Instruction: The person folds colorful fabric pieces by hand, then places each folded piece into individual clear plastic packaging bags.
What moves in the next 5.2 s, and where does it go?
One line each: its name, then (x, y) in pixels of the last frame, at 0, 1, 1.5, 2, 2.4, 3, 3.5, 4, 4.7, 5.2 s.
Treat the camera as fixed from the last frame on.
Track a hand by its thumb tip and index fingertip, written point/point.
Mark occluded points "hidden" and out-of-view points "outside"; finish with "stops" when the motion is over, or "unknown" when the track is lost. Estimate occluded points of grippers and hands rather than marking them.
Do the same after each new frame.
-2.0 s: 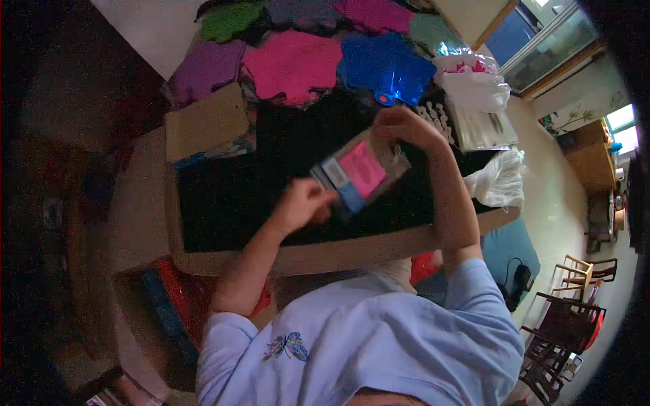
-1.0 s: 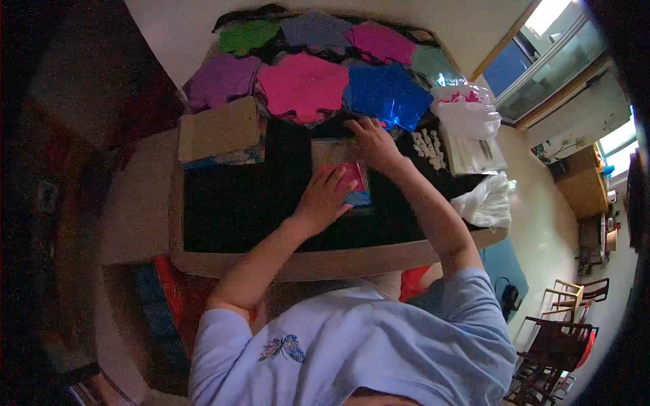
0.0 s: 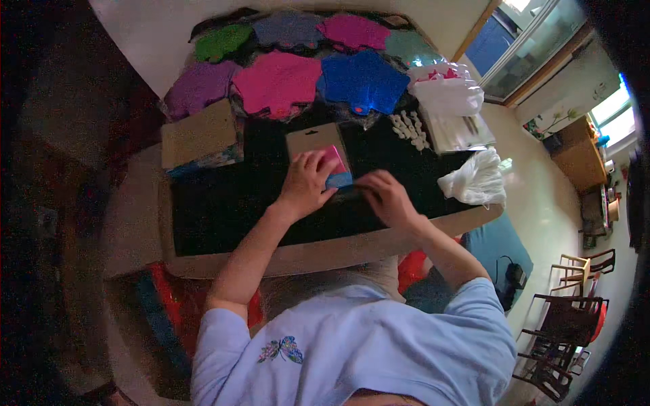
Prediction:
thin white plastic stick: hidden hidden hidden hidden hidden (417, 162) (351, 201) (353, 198) (351, 188) hidden
right hand: (366, 194)/(358, 183) (340, 148)/(334, 142) (379, 170)/(372, 167) (457, 100)/(456, 97) (439, 80)/(443, 72) (430, 157)/(428, 152) (363, 220)/(355, 208) (365, 212)/(360, 207) (352, 210)/(351, 202) (354, 198)/(355, 178)

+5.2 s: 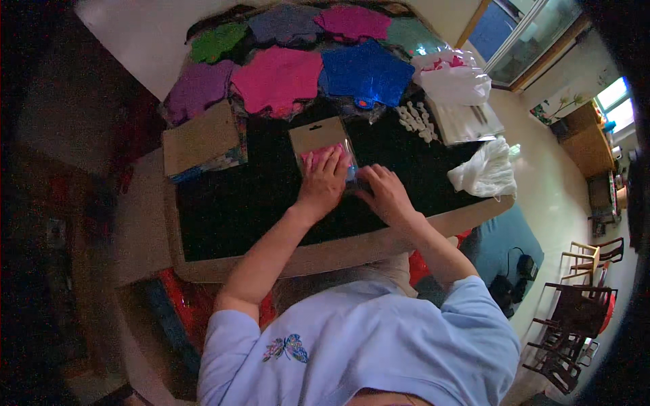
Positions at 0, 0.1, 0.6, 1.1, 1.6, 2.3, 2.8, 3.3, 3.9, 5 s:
clear plastic package with pink fabric and cardboard backing: (324, 153) (324, 153) (324, 152) (323, 152) (319, 150) (319, 147) (319, 147) (319, 149) (322, 156) (309, 125)
left hand: (341, 175)/(346, 155) (342, 177)/(348, 156) (341, 175)/(348, 155) (345, 180)/(347, 153) (344, 178)/(342, 149) (347, 184)/(347, 176) (345, 185)/(345, 174) (348, 188)/(348, 176) (121, 194)/(116, 187) (312, 154)/(313, 127)
right hand: (362, 195)/(361, 174) (360, 183)/(362, 164) (376, 174)/(378, 170) (363, 165)/(366, 155) (349, 159)/(354, 153) (339, 154)/(344, 153) (340, 153)/(345, 152) (340, 154)/(345, 153) (345, 153)/(348, 152) (349, 136)/(341, 113)

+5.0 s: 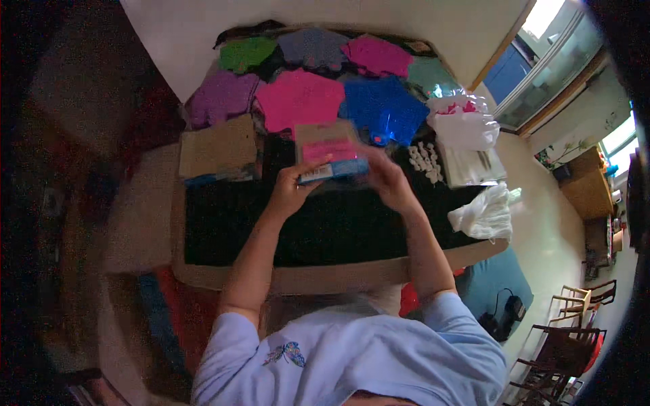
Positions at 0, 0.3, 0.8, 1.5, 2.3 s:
clear plastic package with pink fabric and cardboard backing: (329, 152) (331, 152) (334, 150) (340, 144) (325, 139)
left hand: (327, 180)/(333, 155) (323, 187)/(330, 171) (320, 179)/(328, 169) (303, 160)/(308, 155) (319, 171)/(322, 170)
right hand: (365, 168)/(361, 146) (363, 180)/(352, 166) (362, 175)/(354, 166) (369, 160)/(362, 158) (360, 165)/(355, 159)

